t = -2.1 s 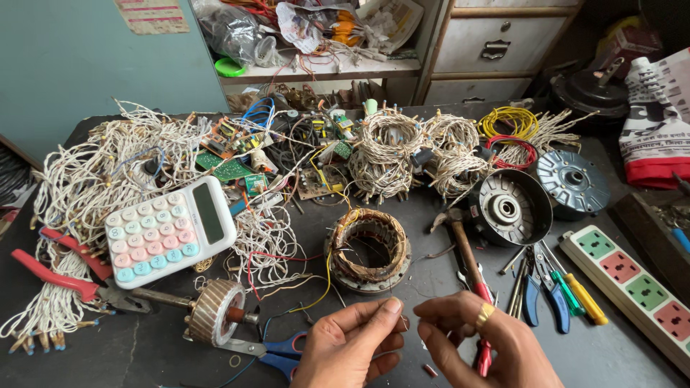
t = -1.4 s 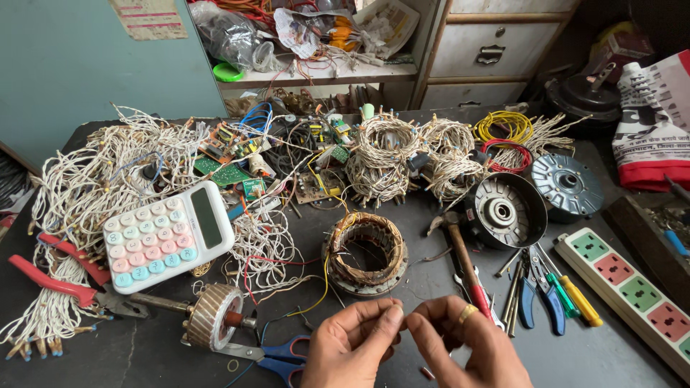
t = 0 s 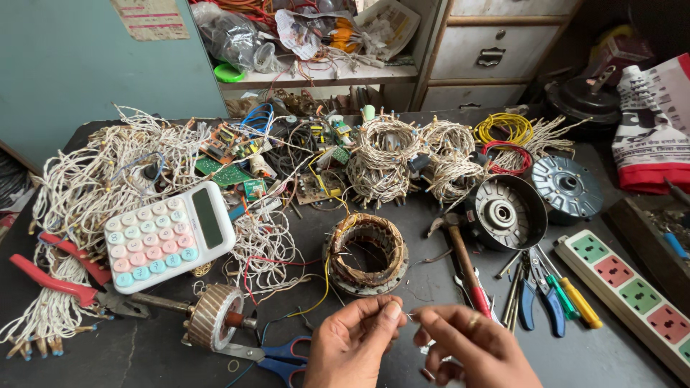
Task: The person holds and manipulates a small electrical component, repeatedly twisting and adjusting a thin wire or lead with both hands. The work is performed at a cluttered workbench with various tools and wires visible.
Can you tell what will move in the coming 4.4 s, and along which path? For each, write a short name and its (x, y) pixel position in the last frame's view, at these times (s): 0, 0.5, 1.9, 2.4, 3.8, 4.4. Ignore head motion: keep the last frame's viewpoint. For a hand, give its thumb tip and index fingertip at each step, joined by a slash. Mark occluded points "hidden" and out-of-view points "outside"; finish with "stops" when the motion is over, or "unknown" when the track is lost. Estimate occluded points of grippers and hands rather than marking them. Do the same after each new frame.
razor blade: hidden hidden (436, 343) (429, 347) (406, 318) (393, 320)
thin stator lead wire: (410, 316) (406, 317) (402, 315) (391, 318) (390, 331) (390, 332)
left hand: (395, 309)/(400, 307) (393, 308)/(400, 307) (401, 325)/(395, 314) (393, 335)/(385, 315) (388, 351)/(387, 331) (390, 358)/(386, 319)
right hand: (430, 318)/(422, 324) (416, 335)/(417, 318) (429, 360)/(431, 325) (436, 356)/(440, 332) (412, 336)/(415, 318) (403, 340)/(399, 325)

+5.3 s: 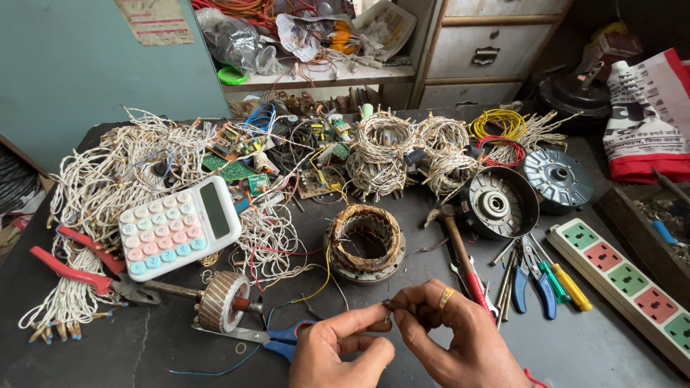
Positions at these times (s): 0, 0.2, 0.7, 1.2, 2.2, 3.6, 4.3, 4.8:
razor blade: (391, 305) (392, 307) (407, 295) (390, 308) hidden hidden (418, 324) (418, 324)
thin stator lead wire: (388, 318) (388, 319) (378, 326) (387, 321) hidden (367, 277) (379, 312) (385, 328)
left hand: (386, 346)/(386, 308) (388, 344)/(385, 309) (377, 341)/(371, 311) (386, 340)/(389, 317) (313, 254)/(350, 287) (362, 268)/(353, 254) (358, 296)/(376, 288) (375, 324)/(383, 305)
right hand: (401, 324)/(397, 308) (400, 326)/(398, 310) (418, 311)/(412, 294) (401, 320)/(395, 306) (420, 336)/(417, 315) (396, 286)/(381, 279) (392, 315)/(397, 307) (417, 323)/(415, 304)

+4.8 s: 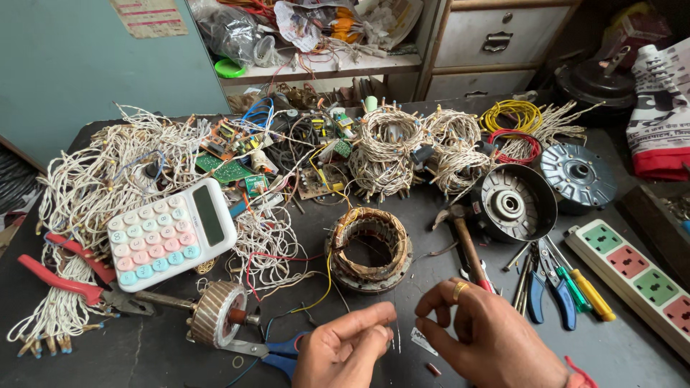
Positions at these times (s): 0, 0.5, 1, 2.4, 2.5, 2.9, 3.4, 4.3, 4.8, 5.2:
razor blade: (424, 341) (424, 338) (423, 337) (375, 326) (374, 327) (404, 296) (383, 313) (391, 309) (385, 319) (388, 318)
thin stator lead wire: (391, 337) (391, 336) (385, 333) (371, 335) (372, 334) (353, 325) (370, 326) (363, 324) (371, 328) (358, 320)
left hand: (380, 333)/(389, 312) (385, 341)/(384, 307) (382, 342)/(381, 308) (368, 340)/(309, 282) (366, 342)/(308, 283) (356, 346)/(306, 276) (364, 339)/(304, 272) (353, 332)/(304, 277) (353, 337)/(300, 267) (338, 335)/(296, 278)
right hand: (425, 334)/(423, 312) (436, 356)/(439, 334) (430, 355)/(438, 336) (389, 343)/(379, 321) (389, 342)/(380, 322) (415, 310)/(412, 295) (386, 328)/(390, 315) (392, 323)/(394, 306) (388, 329)/(384, 315) (390, 330)/(388, 318)

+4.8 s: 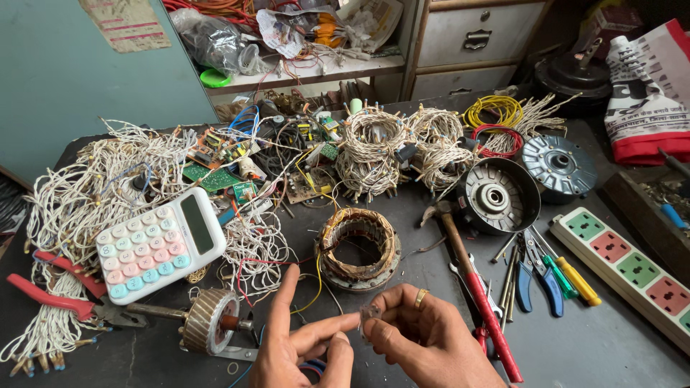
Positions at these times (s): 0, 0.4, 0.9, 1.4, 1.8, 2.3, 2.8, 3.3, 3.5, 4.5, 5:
razor blade: (370, 316) (372, 315) (371, 304) (371, 310) (376, 295) (368, 301) (367, 306) (386, 287) (391, 274) (363, 312) (365, 317)
thin stator lead wire: (359, 327) (347, 320) (356, 322) (353, 321) (353, 314) (356, 317) (353, 317) (337, 301) (340, 308) (365, 324) (370, 328)
left hand: (341, 336)/(287, 271) (327, 335)/(284, 281) (336, 321)/(299, 271) (330, 326)/(284, 267) (317, 319)/(281, 278) (321, 322)/(290, 275) (313, 319)/(295, 280) (331, 294)/(353, 308) (353, 294)/(365, 312) (372, 331)/(367, 311) (373, 341)/(362, 318)
right hand: (374, 326)/(371, 313) (375, 326)/(374, 315) (369, 315)/(374, 304) (375, 322)/(371, 312) (375, 306)/(381, 305) (371, 315)/(369, 308) (375, 320)/(371, 312) (396, 304)/(394, 288) (399, 288)/(399, 275) (378, 329)/(372, 308) (376, 332)/(373, 323)

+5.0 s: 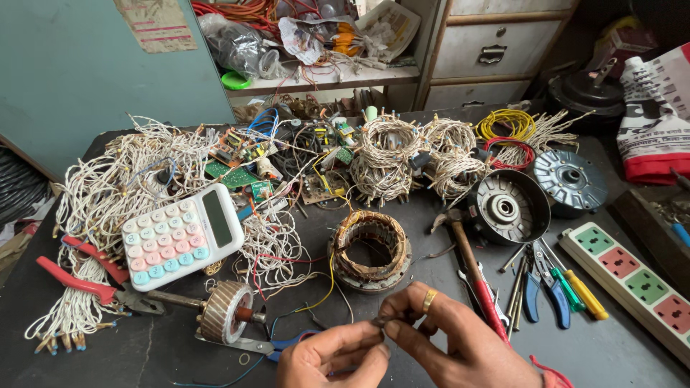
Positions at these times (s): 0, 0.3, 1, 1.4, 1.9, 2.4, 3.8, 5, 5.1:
razor blade: (381, 321) (391, 301) (374, 313) (428, 315) (442, 347) stops
thin stator lead wire: (382, 333) (373, 323) (370, 323) (372, 320) (377, 318) (383, 319) (397, 317) (409, 324) (410, 327)
left hand: (385, 346)/(374, 323) (382, 351)/(361, 320) (379, 358)/(372, 314) (364, 341)/(352, 312) (371, 326)/(369, 312) (370, 323)/(372, 310) (389, 304)/(392, 303) (403, 310)/(402, 303) (405, 315)/(402, 303)
right hand: (390, 337)/(387, 328) (401, 320)/(396, 302) (385, 332)/(381, 318) (435, 330)/(431, 313) (423, 333)/(423, 320) (401, 337)/(402, 315) (424, 347)/(415, 333) (425, 336)/(420, 340) (434, 333)/(437, 335)

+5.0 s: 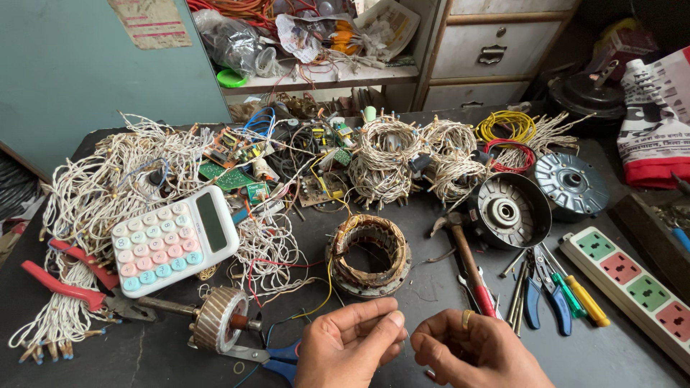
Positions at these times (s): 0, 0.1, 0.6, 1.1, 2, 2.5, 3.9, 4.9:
razor blade: (436, 353) (436, 353) (429, 348) (435, 348) (398, 321) (380, 323) (453, 348) (453, 348)
thin stator lead wire: (403, 329) (403, 332) (395, 330) (392, 332) (381, 336) (377, 335) (385, 317) (391, 332)
left hand: (397, 314)/(396, 307) (399, 320)/(396, 307) (402, 335)/(390, 303) (395, 342)/(388, 304) (382, 343)/(373, 306) (378, 340)/(351, 289) (379, 304)/(380, 305) (386, 306)/(371, 290)
right hand: (418, 341)/(414, 344) (428, 337)/(431, 339) (437, 358)/(448, 345) (428, 363)/(442, 340) (413, 340)/(407, 318) (392, 341)/(383, 318) (421, 345)/(426, 330) (398, 352)/(397, 330)

